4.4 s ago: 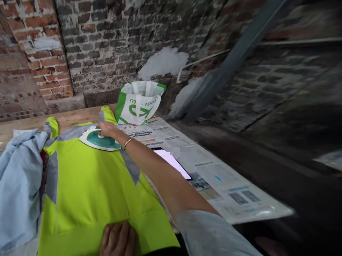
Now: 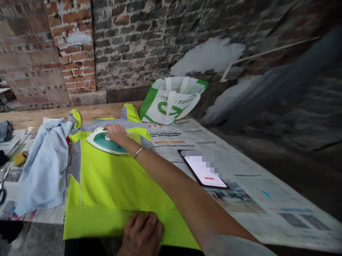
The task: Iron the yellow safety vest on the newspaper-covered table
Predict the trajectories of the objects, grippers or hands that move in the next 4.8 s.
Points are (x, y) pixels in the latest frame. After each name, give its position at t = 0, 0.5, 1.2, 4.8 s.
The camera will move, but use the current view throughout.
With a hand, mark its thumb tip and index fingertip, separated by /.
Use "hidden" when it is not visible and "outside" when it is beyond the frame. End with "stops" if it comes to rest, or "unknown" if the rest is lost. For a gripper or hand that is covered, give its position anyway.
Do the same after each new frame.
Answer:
white and teal clothes iron: (108, 142) (118, 168) (122, 141) (125, 162)
left hand: (161, 237)/(161, 222) (161, 237)/(160, 221) (157, 228)/(160, 220) unknown
right hand: (109, 131)/(107, 130) (118, 160)/(116, 156) (122, 134)/(120, 130) (126, 152)/(123, 146)

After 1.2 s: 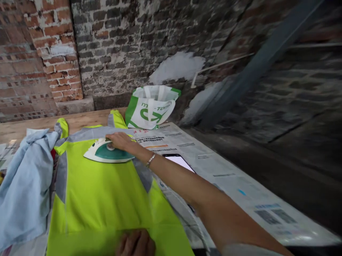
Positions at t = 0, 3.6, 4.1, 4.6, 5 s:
white and teal clothes iron: (109, 151) (112, 174) (112, 175) (109, 156) (110, 144)
right hand: (109, 145)/(107, 141) (112, 164)/(110, 158) (113, 164)/(110, 158) (109, 149)/(107, 144) (110, 137)/(110, 133)

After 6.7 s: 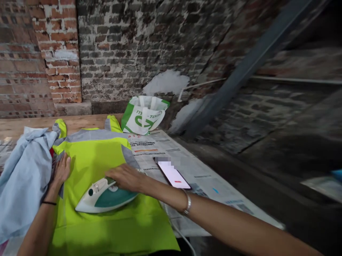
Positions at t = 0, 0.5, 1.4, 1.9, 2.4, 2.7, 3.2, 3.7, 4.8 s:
white and teal clothes iron: (107, 197) (103, 143) (111, 175) (96, 147) (107, 198) (102, 180) (106, 147) (111, 191) (99, 166)
left hand: (68, 158)/(67, 154) (70, 159)/(67, 154) (70, 159)/(67, 154) (70, 159)/(65, 155) (67, 157)/(64, 153) (67, 158)/(64, 154) (68, 158)/(65, 154) (74, 167)/(70, 160) (84, 212)/(66, 191)
right hand: (114, 181)/(108, 181) (104, 137)/(102, 132) (114, 164)/(111, 162) (97, 141)/(96, 137) (112, 184)/(108, 184) (104, 169)/(102, 166) (107, 140)/(107, 137) (115, 181)/(111, 179) (101, 160)/(98, 156)

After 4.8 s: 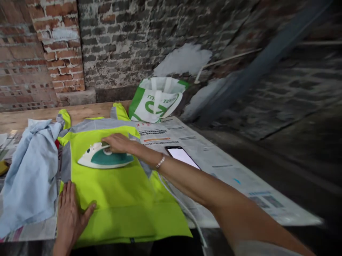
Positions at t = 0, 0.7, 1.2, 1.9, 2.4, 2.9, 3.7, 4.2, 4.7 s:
white and teal clothes iron: (105, 157) (115, 162) (111, 132) (121, 183) (105, 142) (107, 145) (117, 176) (110, 163) (99, 136)
left hand: (92, 202)/(73, 182) (141, 223)/(143, 216) (140, 222)/(142, 215) (137, 223)/(142, 218) (145, 226)/(142, 219) (146, 224)/(143, 218) (137, 224)/(142, 218) (108, 207)/(107, 202) unknown
right hand: (107, 150)/(104, 147) (117, 152)/(113, 149) (113, 126)/(110, 121) (124, 169)/(118, 166) (104, 133)/(103, 130) (107, 138)/(106, 135) (119, 165)/(115, 162) (111, 152)/(107, 150) (99, 128)/(98, 126)

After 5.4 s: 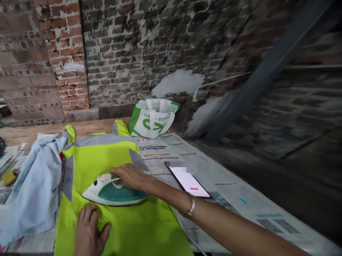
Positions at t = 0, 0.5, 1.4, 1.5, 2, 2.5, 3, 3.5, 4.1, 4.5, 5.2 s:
white and teal clothes iron: (114, 192) (111, 159) (120, 191) (121, 200) (115, 155) (116, 161) (115, 185) (110, 149) (112, 187) (104, 164) (111, 194)
left hand: (106, 220)/(101, 216) (118, 228)/(121, 224) (118, 225)/(127, 222) (116, 227)/(126, 222) (122, 227)/(127, 222) (121, 229)/(127, 224) (121, 232)/(128, 227) (125, 231)/(129, 226) (120, 233)/(128, 228) (121, 235)/(129, 228) (119, 233)/(127, 227)
right hand: (117, 181)/(113, 178) (112, 150)/(109, 148) (123, 179)/(119, 176) (125, 187)/(120, 184) (115, 148)/(113, 144) (118, 155)/(116, 151) (115, 173)/(112, 170) (111, 141)/(110, 138) (113, 176)/(112, 172) (105, 154)/(104, 153) (113, 180)/(111, 177)

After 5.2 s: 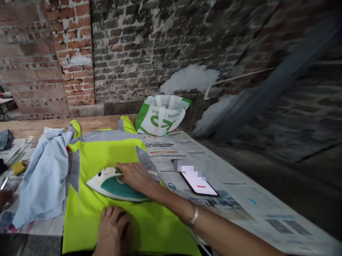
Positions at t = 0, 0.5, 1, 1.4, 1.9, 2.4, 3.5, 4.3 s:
white and teal clothes iron: (116, 186) (119, 154) (121, 148) (127, 190) (120, 160) (121, 146) (101, 143) (116, 172)
right hand: (120, 173)/(117, 170) (121, 146)/(119, 144) (123, 142)/(121, 138) (130, 177)/(127, 176) (123, 151)/(121, 148) (121, 140)/(120, 137) (109, 132)/(106, 134) (120, 161)/(117, 159)

